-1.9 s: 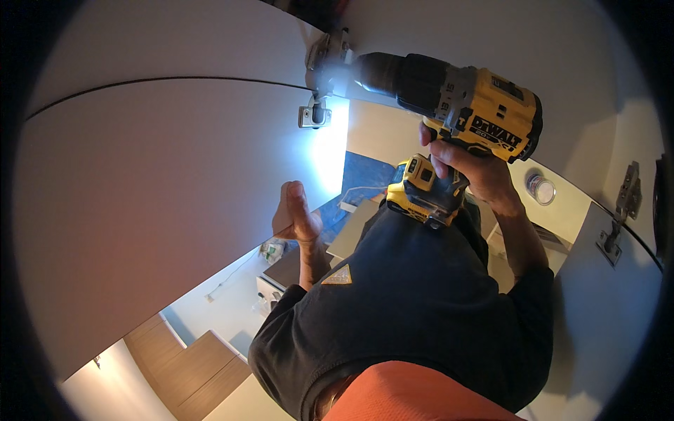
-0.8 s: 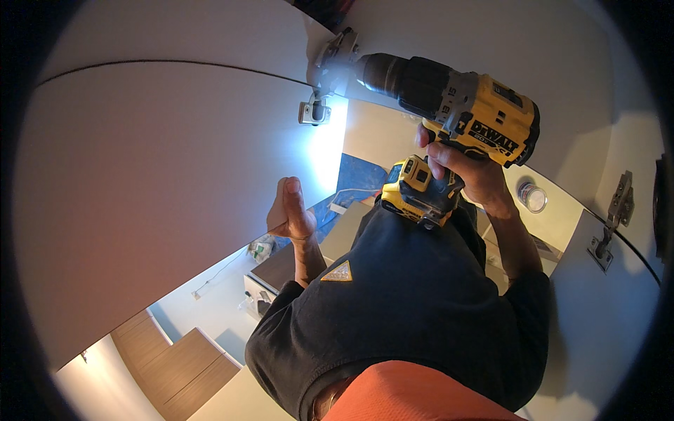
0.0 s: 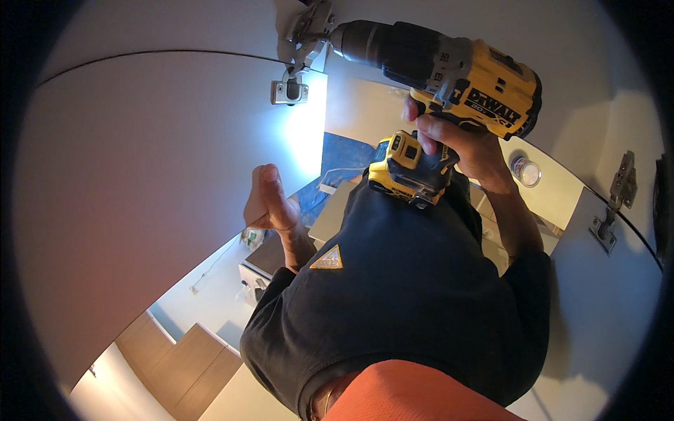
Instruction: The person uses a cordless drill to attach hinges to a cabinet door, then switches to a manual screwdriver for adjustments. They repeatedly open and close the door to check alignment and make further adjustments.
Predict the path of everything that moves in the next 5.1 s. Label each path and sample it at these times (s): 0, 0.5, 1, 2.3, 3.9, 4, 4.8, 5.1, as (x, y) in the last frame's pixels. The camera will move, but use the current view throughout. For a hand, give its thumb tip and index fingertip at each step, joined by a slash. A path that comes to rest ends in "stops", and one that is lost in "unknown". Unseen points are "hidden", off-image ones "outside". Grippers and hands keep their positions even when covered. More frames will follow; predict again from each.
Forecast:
yellow and black DeWalt cordless drill: (455, 95) (454, 90) (453, 92) (448, 82) (483, 214) (483, 215) (476, 218) (466, 206)
wood-grain cabinet door with white inside: (168, 179) (167, 173) (170, 173) (159, 135) (165, 152) stops
left hand: (267, 167)/(276, 172) (269, 165)/(278, 172) (266, 164)/(271, 164) (272, 153)/(248, 153) (403, 160)/(404, 153) (409, 155)/(410, 149) (417, 142)/(417, 140) (429, 144)/(430, 141)
right hand: (421, 128)/(413, 104) (422, 126)/(415, 104) (421, 125)/(413, 111) (415, 113)/(408, 91) (468, 221)/(475, 204) (467, 222)/(474, 206) (463, 224)/(467, 214) (455, 215)/(458, 204)

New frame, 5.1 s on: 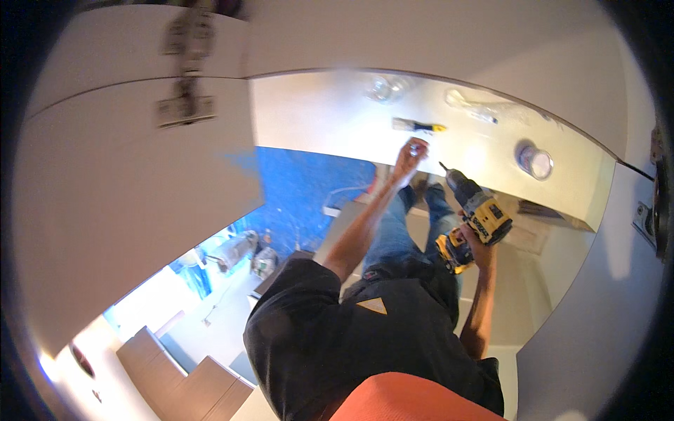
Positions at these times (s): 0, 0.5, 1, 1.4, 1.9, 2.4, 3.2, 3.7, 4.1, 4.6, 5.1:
yellow and black DeWalt cordless drill: (474, 216) (459, 194) (461, 197) (451, 195) (411, 105) (387, 83) (374, 74) (395, 72) (396, 77) (402, 79) (397, 81)
wood-grain cabinet door with white inside: (132, 189) (132, 189) (132, 189) (132, 189) (132, 189) (132, 189) (132, 189) (97, 229) (103, 234) stops
small dark screw: (415, 149) (378, 126) (377, 132) (355, 119) (253, 21) (233, 13) (209, 26) (227, 13) (224, 16) (231, 15) (224, 18)
left hand: (422, 149)/(423, 147) (364, 127)/(367, 113) (352, 125)/(356, 115) (327, 109)/(336, 105) (262, 64)/(278, 49) (242, 54)/(274, 38) (255, 75)/(258, 71) (294, 96)/(315, 82) (300, 88)/(321, 76) (300, 90)/(312, 72) (323, 96)/(329, 78)
right hand: (462, 228)/(464, 215) (435, 215)/(434, 192) (437, 216)/(436, 194) (424, 217)/(423, 201) (384, 146)/(377, 107) (349, 104)/(338, 101) (331, 103)/(320, 108) (353, 115)/(343, 107) (359, 121)/(348, 113) (361, 117)/(350, 112) (358, 124)/(349, 116)

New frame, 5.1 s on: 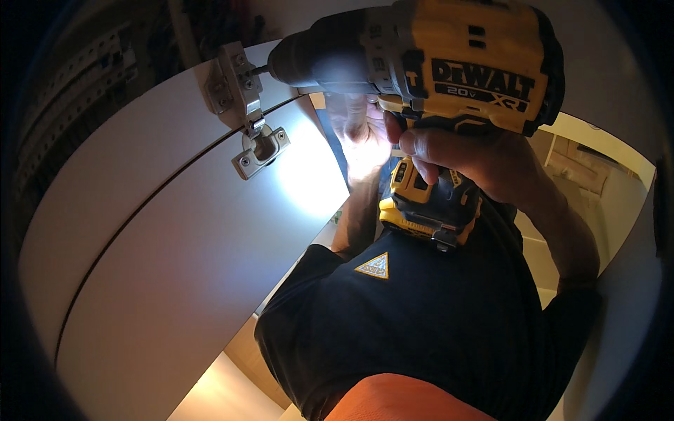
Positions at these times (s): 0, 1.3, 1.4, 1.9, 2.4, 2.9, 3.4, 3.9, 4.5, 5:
yellow and black DeWalt cordless drill: (437, 97) (498, 162) (528, 188) (536, 225) (536, 204) (517, 172) (519, 193) (559, 259) hidden hidden
wood-grain cabinet door with white inside: (202, 247) (95, 322) stops
small dark screw: hidden hidden hidden hidden hidden (435, 103) (403, 125) (242, 93) hidden hidden
left hand: (370, 97)/(371, 77) (385, 91)/(379, 74) (427, 101)/(423, 91) (474, 101)/(472, 98) (476, 105)/(475, 105) (428, 111)/(435, 103) (379, 126)/(393, 115) (122, 119)/(172, 89) unknown
right hand: (408, 149)/(399, 137) (468, 176)/(461, 149) (497, 199)/(500, 180) (524, 227)/(530, 217) (523, 209)/(527, 198) (502, 187)/(500, 170) (499, 208)/(501, 186) (510, 264)/(522, 244) unknown

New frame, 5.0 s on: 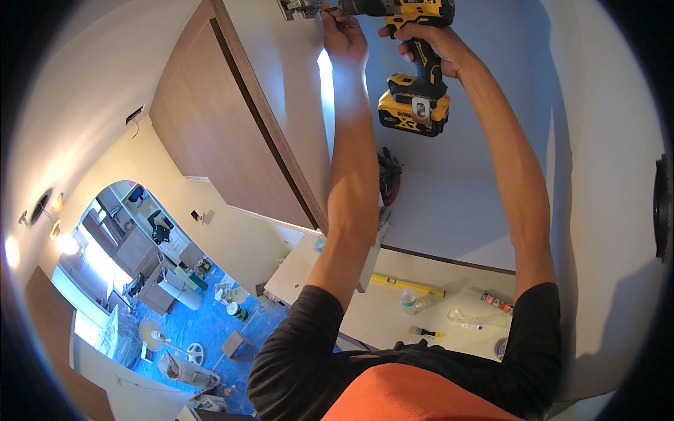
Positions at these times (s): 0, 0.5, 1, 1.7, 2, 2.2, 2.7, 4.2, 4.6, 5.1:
yellow and black DeWalt cordless drill: (418, 51) (412, 44) (413, 50) (416, 55) (418, 52) (415, 53) (412, 53) (496, 247) (432, 328) (388, 336)
wood-grain cabinet door with white inside: (295, 116) (295, 116) (295, 116) (295, 116) (295, 116) (295, 116) (295, 116) (347, 196) (374, 261) (374, 261)
left hand: (315, 14)/(323, 6) (310, 13)/(315, 11) (391, 142)/(389, 133) (449, 238)/(443, 228) (452, 239)/(446, 227) (452, 239)/(447, 227) (452, 239)/(447, 228) (426, 268)/(430, 263) (410, 315)/(428, 316) (382, 324)/(386, 326)
right hand: (396, 37)/(386, 27) (388, 32)/(378, 23) (393, 30)/(382, 23) (392, 22)/(384, 21) (391, 23)/(385, 23) (392, 28)/(387, 25) (388, 27)/(383, 24) (475, 262)/(476, 240) (428, 341)/(429, 328) (399, 350)/(398, 324)

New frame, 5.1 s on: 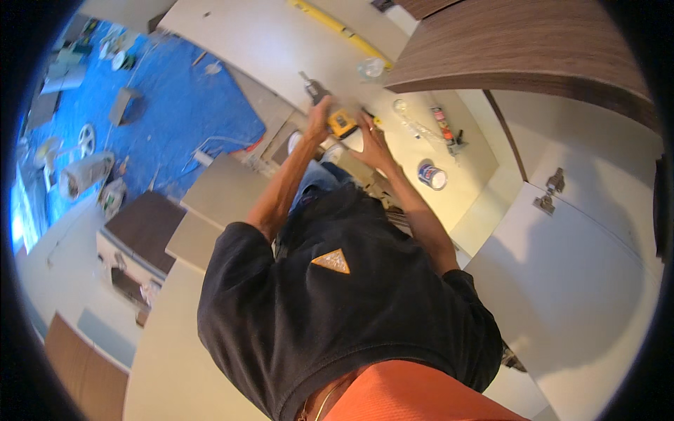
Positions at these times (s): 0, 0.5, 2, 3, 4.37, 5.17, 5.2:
yellow and black DeWalt cordless drill: (335, 116) (316, 73) (318, 73) (319, 72) (314, 72) (317, 79) (317, 79)
wood-grain cabinet door with white inside: (516, 53) (567, 87) hidden (531, 56) hidden outside outside
left hand: (333, 98)/(335, 100) (318, 62)/(315, 64) (324, 58)/(318, 57) (321, 66)/(312, 64) (323, 73)/(306, 66) (306, 108)/(293, 95) (313, 109)/(301, 95)
right hand: (350, 145)/(360, 112) (465, 80)/(538, 92) (540, 91)/(569, 92) (647, 151)/(638, 96) (383, 155)/(388, 155) (416, 120)/(424, 116) (417, 118)/(427, 114)

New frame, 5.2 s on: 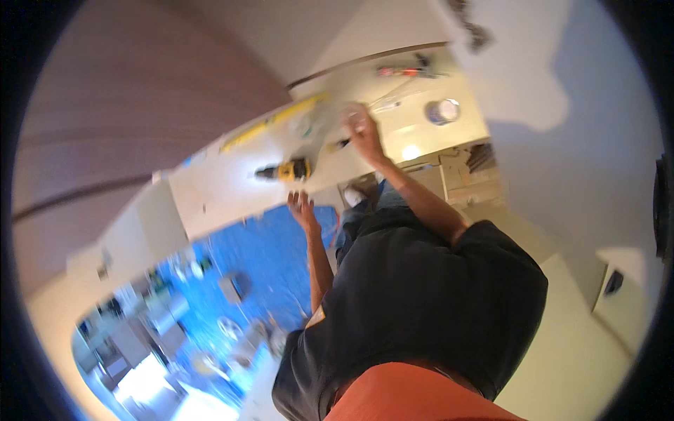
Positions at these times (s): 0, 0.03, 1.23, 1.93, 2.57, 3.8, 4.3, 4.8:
left hand: (301, 194)/(289, 194) (304, 190)/(292, 188) (367, 116)/(365, 96) (385, 79)/(373, 60) (353, 151)/(339, 144) unknown
right hand: (346, 121)/(349, 109) (345, 119)/(347, 106) (505, 95)/(504, 87) (524, 38)/(516, 26) (393, 112)/(390, 111) unknown

